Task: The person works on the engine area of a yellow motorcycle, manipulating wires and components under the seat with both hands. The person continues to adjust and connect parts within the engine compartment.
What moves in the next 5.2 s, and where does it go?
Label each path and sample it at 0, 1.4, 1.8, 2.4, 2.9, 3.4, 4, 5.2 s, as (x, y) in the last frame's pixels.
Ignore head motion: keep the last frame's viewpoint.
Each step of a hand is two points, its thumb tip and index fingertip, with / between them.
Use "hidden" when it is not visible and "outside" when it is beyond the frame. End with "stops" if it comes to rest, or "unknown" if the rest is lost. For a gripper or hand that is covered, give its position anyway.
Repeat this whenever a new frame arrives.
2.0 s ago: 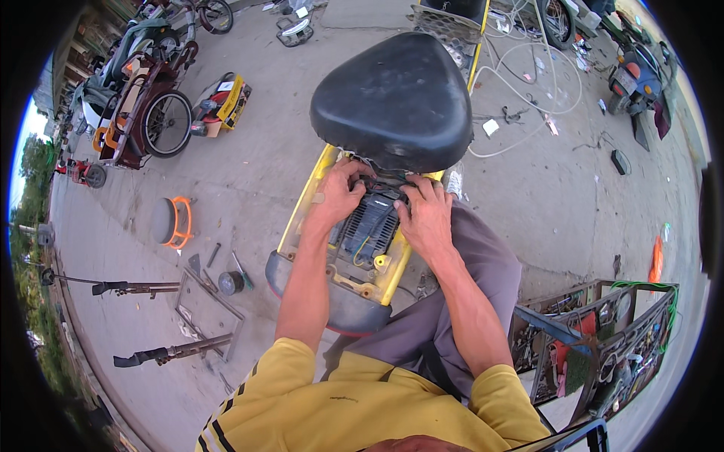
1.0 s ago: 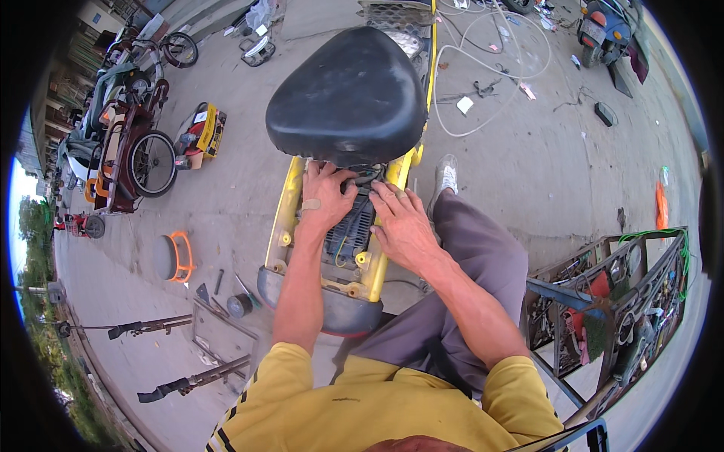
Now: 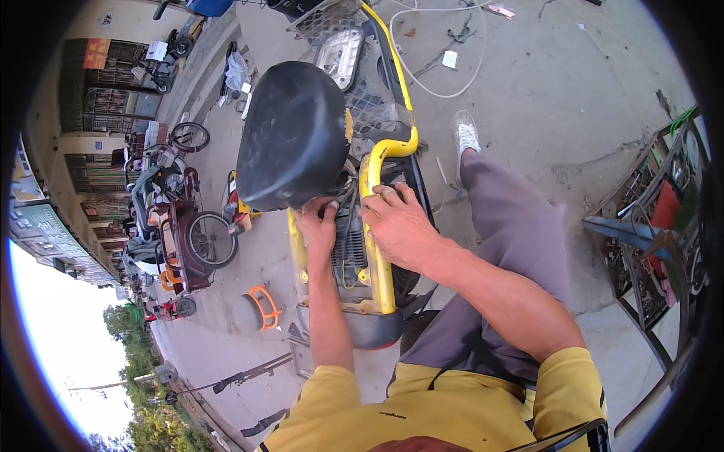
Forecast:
bundle of wires with connectors: (343, 194) (343, 197) (356, 188) (361, 185) (329, 199) (329, 199) (328, 198) (321, 201)
left hand: (335, 207)/(331, 202) (314, 202)/(313, 197) (343, 197)/(341, 189) (346, 195)/(343, 188) (290, 207)/(292, 203) (317, 211)/(310, 196) (317, 210)/(310, 196) (305, 216)/(303, 204)
right hand: (376, 232)/(368, 212) (364, 181)/(361, 171) (366, 172)/(363, 159) (371, 164)/(366, 151) (362, 176)/(357, 161) (359, 192)/(351, 186) (350, 192)/(353, 173) (353, 179)/(353, 158)

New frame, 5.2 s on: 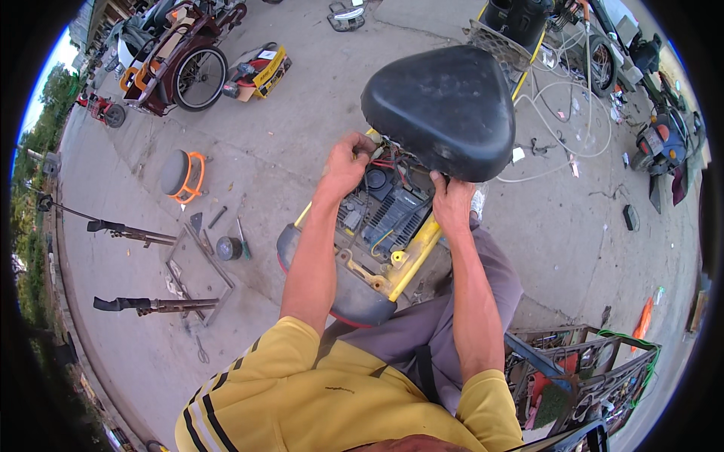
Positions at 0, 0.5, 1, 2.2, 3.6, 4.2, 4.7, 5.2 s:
bundle of wires with connectors: (393, 159) (398, 161) (398, 161) (401, 160) (405, 167) (403, 166) (396, 167) (396, 165)
left hand: (367, 155)/(373, 144) (381, 172)/(381, 166) (384, 166)/(379, 160) (380, 165)/(389, 161) (389, 158)/(394, 150) (390, 154)/(393, 149) stops
right hand: (435, 174)/(449, 160) (437, 174)/(448, 162) (436, 175)/(447, 163) (433, 179)/(443, 164) (426, 182)/(432, 174) (419, 170)/(432, 154) (409, 181)/(403, 164) (414, 182)/(403, 166)

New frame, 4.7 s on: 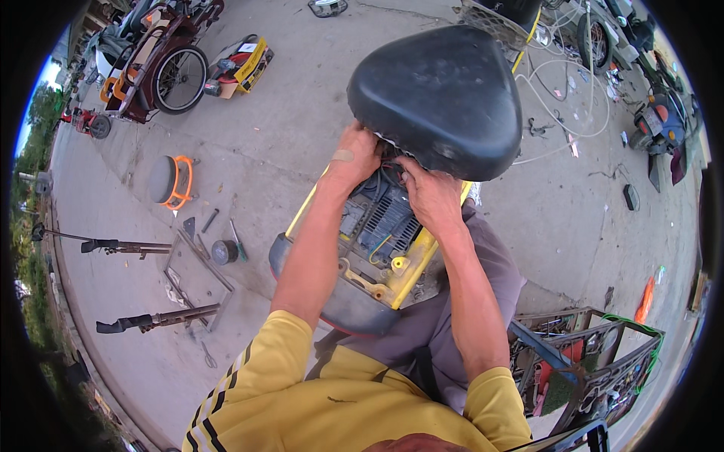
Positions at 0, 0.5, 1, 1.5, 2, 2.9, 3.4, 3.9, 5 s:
left hand: (378, 145)/(379, 137) (380, 149)/(382, 137) (379, 150)/(378, 144) (371, 155)/(373, 151) (377, 155)/(373, 149) (381, 156)/(374, 145) (378, 170)/(383, 155) (367, 167)/(366, 157) (339, 146)/(336, 132)
right hand: (405, 177)/(398, 159) (411, 178)/(399, 161) (414, 186)/(402, 174) (413, 186)/(402, 172) (417, 182)/(403, 164) (419, 179)/(405, 158) (412, 175)/(402, 155) (407, 176)/(400, 154) (412, 174)/(401, 149)

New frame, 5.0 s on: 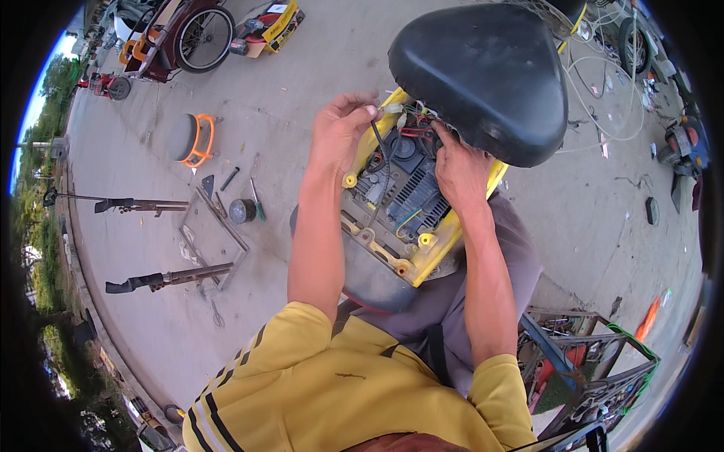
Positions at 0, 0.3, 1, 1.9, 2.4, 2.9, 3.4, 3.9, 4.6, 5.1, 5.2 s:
black cable with white connector: (380, 138) (398, 136) (377, 150) (365, 138) (362, 148) (370, 147) (337, 147) (330, 146) (376, 173) (385, 146) (390, 143)
left hand: (374, 111)/(372, 95) (393, 125)/(394, 107) (365, 113)/(375, 107) (370, 122)/(369, 100) (374, 133)/(361, 114) (369, 166)/(376, 162) (335, 160)/(344, 154) (327, 159)/(337, 151) (362, 208)/(360, 205) (365, 193)/(373, 166) (372, 186)/(384, 162)

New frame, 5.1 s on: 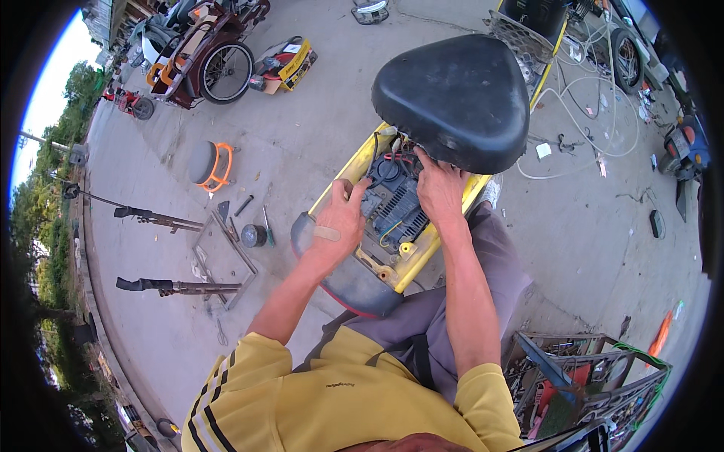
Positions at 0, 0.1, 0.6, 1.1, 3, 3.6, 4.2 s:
bundle of wires with connectors: (400, 150) (400, 150) (404, 151) (412, 156) (414, 158) (415, 160) (425, 167)
black cable with white connector: (370, 167) (372, 164) (370, 136) (370, 136) (370, 136) (370, 136) hidden
left hand: (356, 210)/(362, 186) (361, 203)/(370, 182) (388, 159)/(393, 151) (401, 150)/(400, 143) (400, 147)/(404, 143) (409, 156)/(407, 147) (413, 152)/(413, 144)
right hand: (426, 171)/(418, 147) (426, 171)/(419, 147) (427, 169)/(420, 145) (431, 171)/(422, 155) (426, 158)/(432, 145) (426, 163)/(435, 151) (443, 182)/(448, 171)

